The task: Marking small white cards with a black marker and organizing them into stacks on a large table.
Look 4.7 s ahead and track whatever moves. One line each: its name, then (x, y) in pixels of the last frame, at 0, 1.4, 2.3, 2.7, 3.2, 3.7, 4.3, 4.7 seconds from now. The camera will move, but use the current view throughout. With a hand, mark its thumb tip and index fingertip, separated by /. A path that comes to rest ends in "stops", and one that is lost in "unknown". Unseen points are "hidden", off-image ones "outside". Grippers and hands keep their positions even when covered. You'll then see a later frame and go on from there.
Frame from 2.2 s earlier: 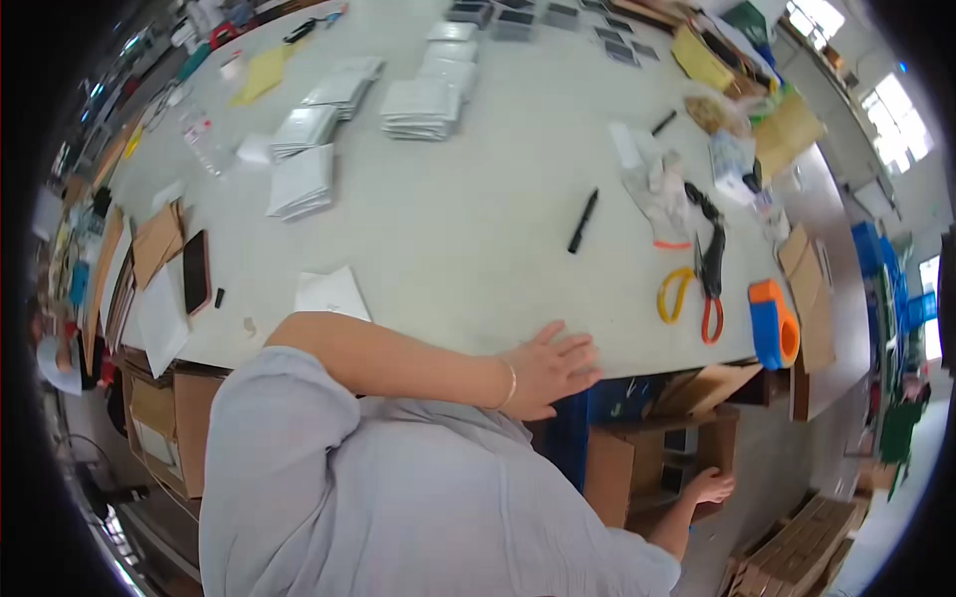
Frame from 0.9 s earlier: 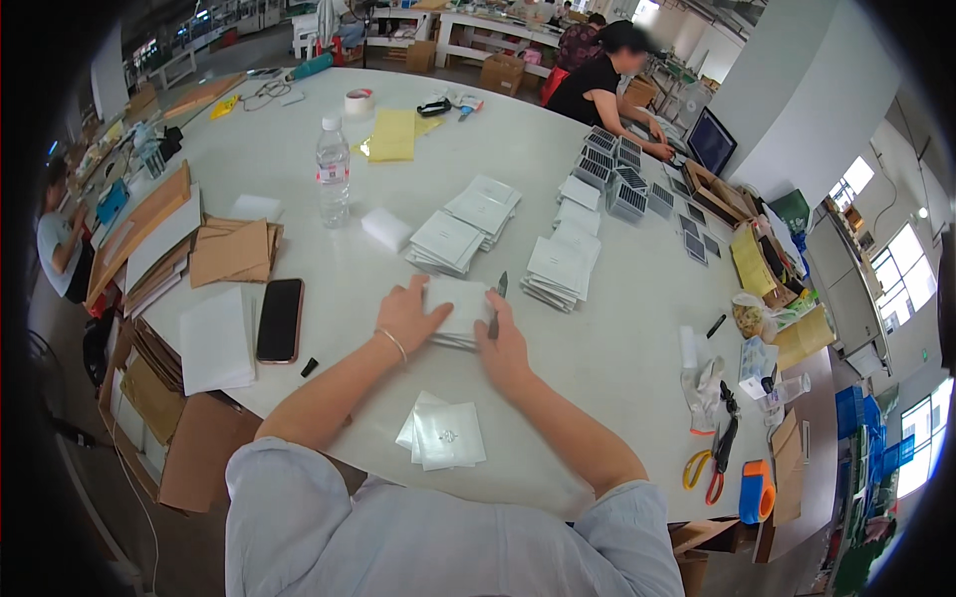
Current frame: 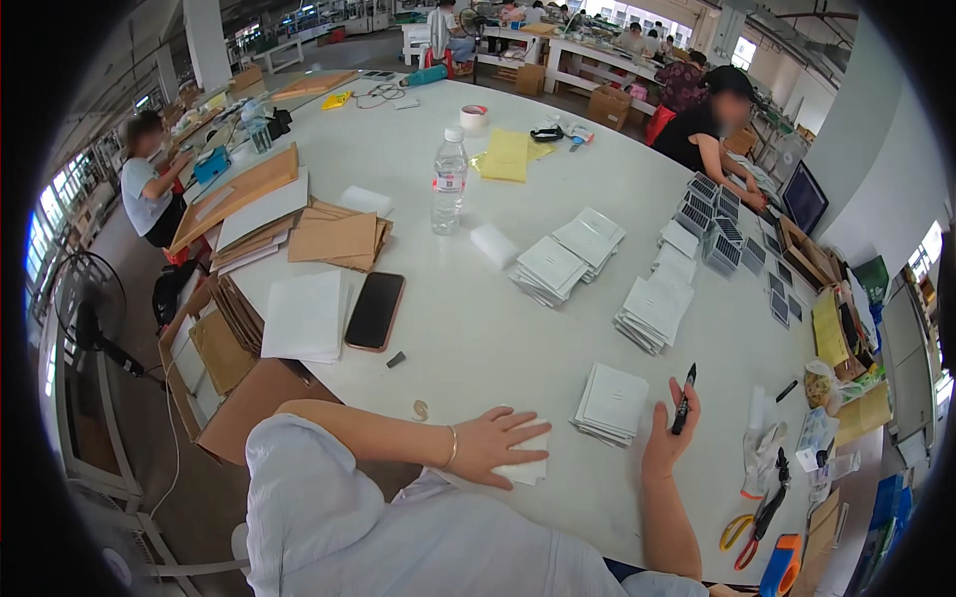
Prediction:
black marker: (684, 400) (650, 402) (652, 419) (649, 419) (670, 413) (653, 405) (655, 417) (647, 418)
stack of white cards: (612, 403) (612, 397) (612, 382) stops
small fanned pile of white cards: (518, 455) (514, 342) stops
white square card: hidden (611, 401) (614, 402) (614, 402) (601, 382) (546, 354) stops
left hand: (507, 485)/(546, 454) (597, 430)/(616, 370) (597, 432)/(616, 371) (596, 432)/(617, 371) (581, 413)/(609, 352) (551, 399)/(570, 358) (588, 426)/(606, 385) (589, 425)/(603, 386)
right hand: (661, 409)/(684, 386) (629, 376)/(632, 391) (631, 393)/(633, 411) (626, 393)/(630, 409) (654, 385)/(649, 403) (632, 378)/(634, 396) (634, 390)/(636, 408) (626, 393)/(630, 410)

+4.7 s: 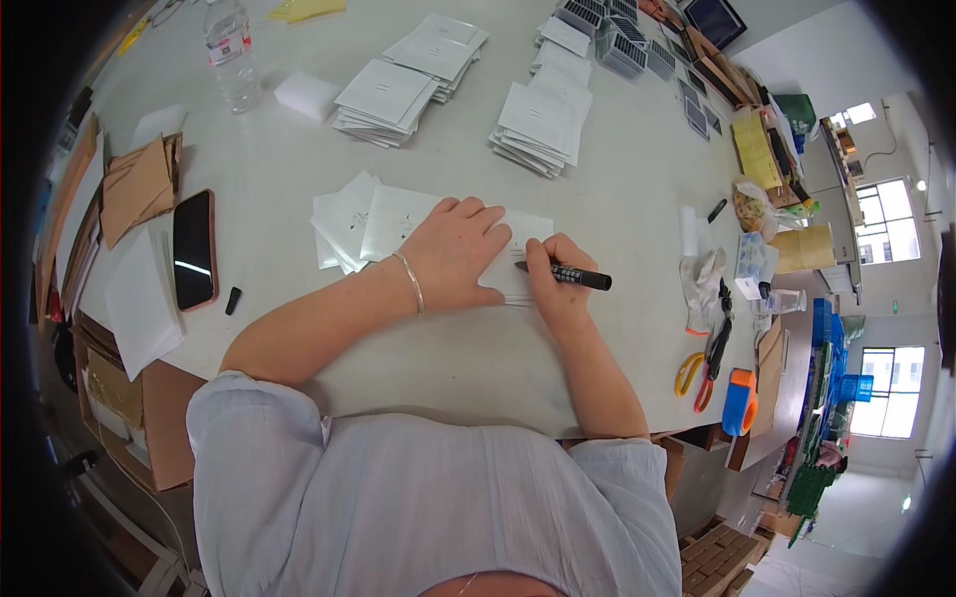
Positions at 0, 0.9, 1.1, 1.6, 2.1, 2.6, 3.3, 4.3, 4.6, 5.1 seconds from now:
black marker: (566, 273) (573, 257) (562, 258) (565, 266) (562, 271) (583, 257) (562, 264) (589, 261) (572, 256) (562, 252)
white square card: (512, 255) (396, 213) (398, 212) (403, 211) (403, 211) hidden hidden hidden hidden hidden
white square card: hidden (505, 258) (505, 258) (505, 258) (505, 258) (430, 209) (400, 209) hidden hidden hidden
white square card: hidden hidden hidden hidden hidden (510, 257) (510, 257) (472, 232) (407, 215) (413, 215)
left hand: (492, 294)/(497, 239) (385, 247)/(396, 187) (432, 277)/(449, 214) (478, 296)/(488, 239) unknown
right hand: (530, 244)/(540, 264) (540, 227)/(546, 249) (525, 227)/(533, 247) (526, 237)/(535, 257) (524, 243)/(535, 263) (552, 225)/(556, 250) (526, 235)/(535, 254) (559, 230)/(559, 254) (538, 225)/(545, 247) (528, 225)/(535, 239)

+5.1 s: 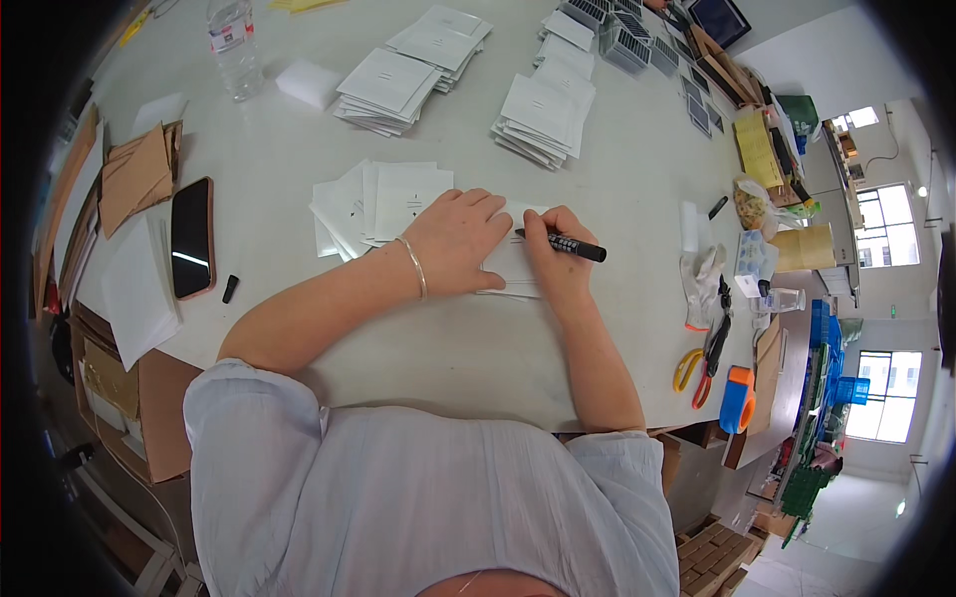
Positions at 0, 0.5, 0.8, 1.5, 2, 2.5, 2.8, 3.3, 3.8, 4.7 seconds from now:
white square card: hidden hidden hidden (503, 242) (503, 242) (503, 242) (503, 242) (420, 206) stops
left hand: (496, 278)/(498, 226) (494, 278)/(497, 229) (491, 280)/(497, 232) (445, 257)/(452, 200) (474, 285)/(483, 230) (478, 279)/(483, 233) (475, 285)/(485, 231) (403, 248)/(420, 194) (491, 291)/(497, 241) (489, 286)/(495, 234)
right hand: (529, 216)/(536, 230) (531, 231)/(541, 251) (534, 231)/(544, 251) (526, 212)/(536, 233) (517, 219)/(526, 233) (521, 234)/(531, 251) (524, 233)/(534, 253) (537, 218)/(546, 241) (534, 226)/(544, 247) (540, 231)/(549, 254)

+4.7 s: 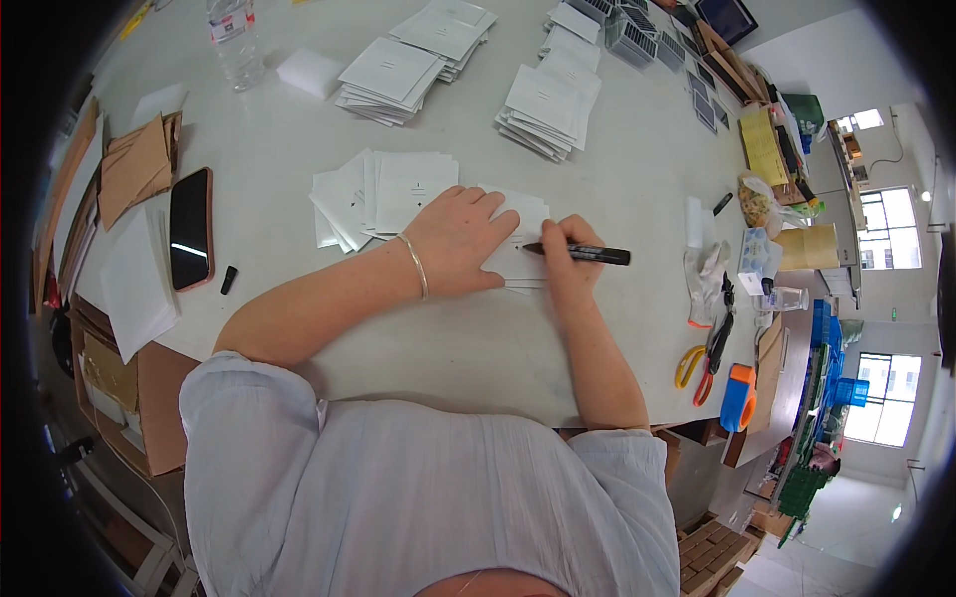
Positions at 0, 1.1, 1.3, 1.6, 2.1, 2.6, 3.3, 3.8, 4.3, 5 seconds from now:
black marker: (578, 252) (570, 248) (564, 253) (565, 253) (589, 242) (559, 237) (559, 251) (576, 252) (569, 243) (568, 251)
white square card: (512, 236) (417, 186) (417, 186) (417, 186) hidden hidden hidden hidden hidden hidden
white square card: hidden (508, 237) (508, 237) (508, 237) (465, 201) (411, 187) (411, 187) (411, 187) hidden hidden
white square card: hidden hidden hidden hidden (507, 237) (507, 237) (507, 237) (506, 235) (427, 194) (427, 194)
left hand: (492, 278)/(498, 226) (487, 274)/(488, 228) (485, 275)/(489, 228) (482, 281)/(490, 228) (440, 234)/(456, 179) (479, 279)/(481, 220) (474, 276)/(481, 222) (472, 277)/(485, 222) (430, 244)/(446, 190) (484, 279)/(489, 226)
right hand: (544, 223)/(553, 247) (530, 221)/(540, 240) (528, 227)/(539, 246) (528, 227)/(538, 245) (564, 209)/(565, 233) (520, 212)/(530, 225) (522, 226)/(533, 245) (537, 224)/(546, 245) (535, 213)/(546, 237) (532, 225)/(543, 246)

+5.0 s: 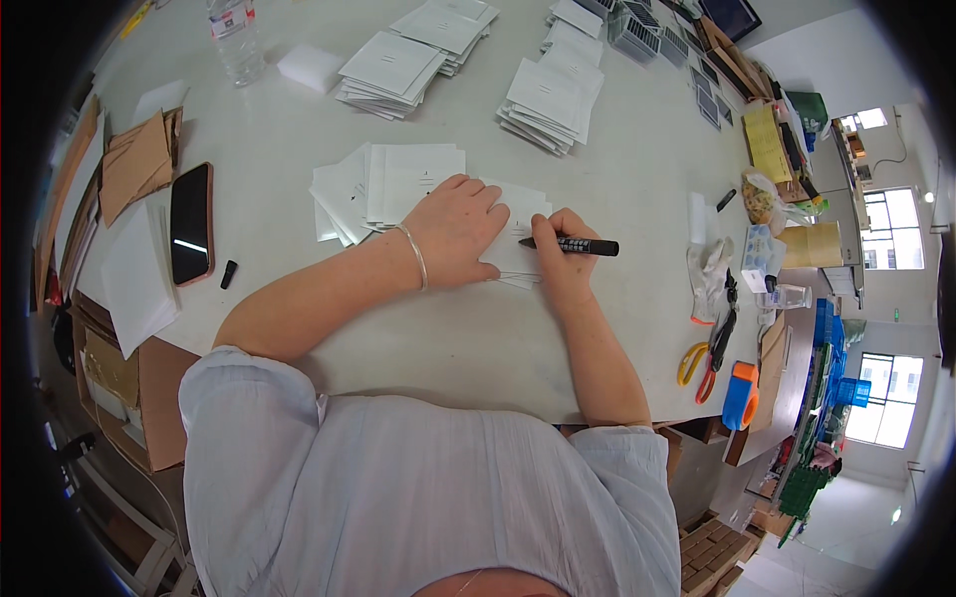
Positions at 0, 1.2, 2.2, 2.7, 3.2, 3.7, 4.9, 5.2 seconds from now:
black marker: (571, 245) (566, 232) (564, 243) (600, 244) (566, 231) (569, 239) (573, 232) (564, 234)
white square card: hidden (510, 226) (510, 226) (513, 230) (468, 207) (425, 186) hidden hidden
white square card: hidden hidden hidden hidden (511, 228) (511, 228) (438, 189) (428, 183)
left hand: (485, 273)/(490, 219) (489, 272)/(489, 210) (485, 271)/(492, 216) (485, 266)/(497, 215) (462, 255)/(475, 193) (482, 273)/(488, 217) (413, 220)/(435, 165) (474, 269)/(497, 211)
right hand: (534, 219)/(545, 240) (529, 205)/(537, 220) (527, 217)/(539, 236) (570, 209)/(571, 229) (530, 204)/(539, 223) (529, 212)/(541, 231) (545, 204)/(551, 226) (526, 208)/(537, 225)

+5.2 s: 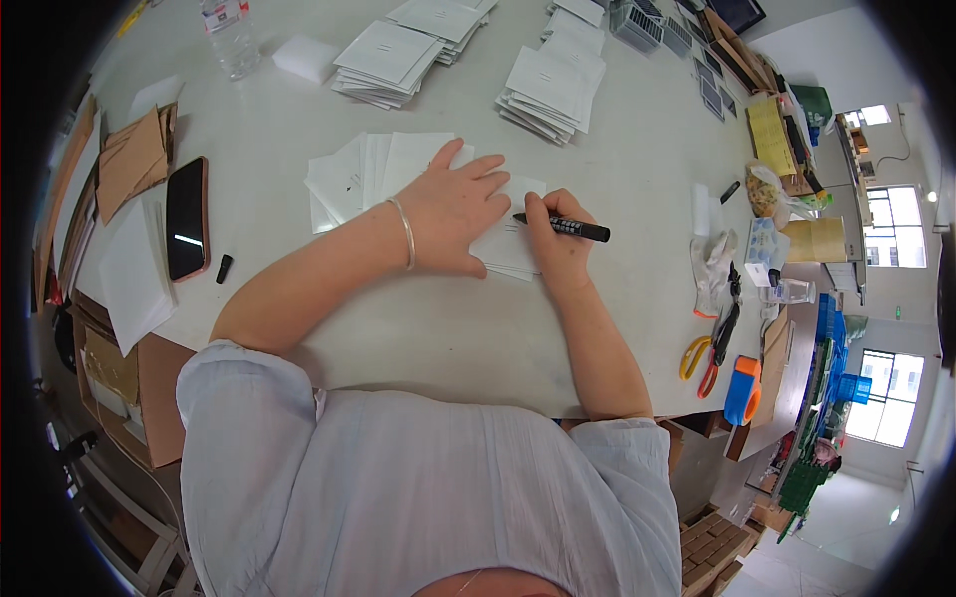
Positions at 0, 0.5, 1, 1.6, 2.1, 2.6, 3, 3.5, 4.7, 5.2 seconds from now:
black marker: (565, 225) (567, 230) (562, 233) (592, 223) (560, 225) (563, 234) (587, 230) (617, 226) (561, 233) (578, 234)
white square card: (508, 222) (508, 222) (508, 222) (456, 186) (437, 179) (437, 179) (437, 179) hidden hidden hidden
white square card: hidden hidden hidden (508, 221) (508, 221) (508, 221) (508, 221) (500, 200) (421, 161) (421, 161)
right hand: (526, 199)/(537, 216) (530, 207)/(542, 224) (527, 209)/(539, 228) (571, 190)/(572, 212) (524, 199)/(535, 215) (523, 211)/(537, 229) unknown

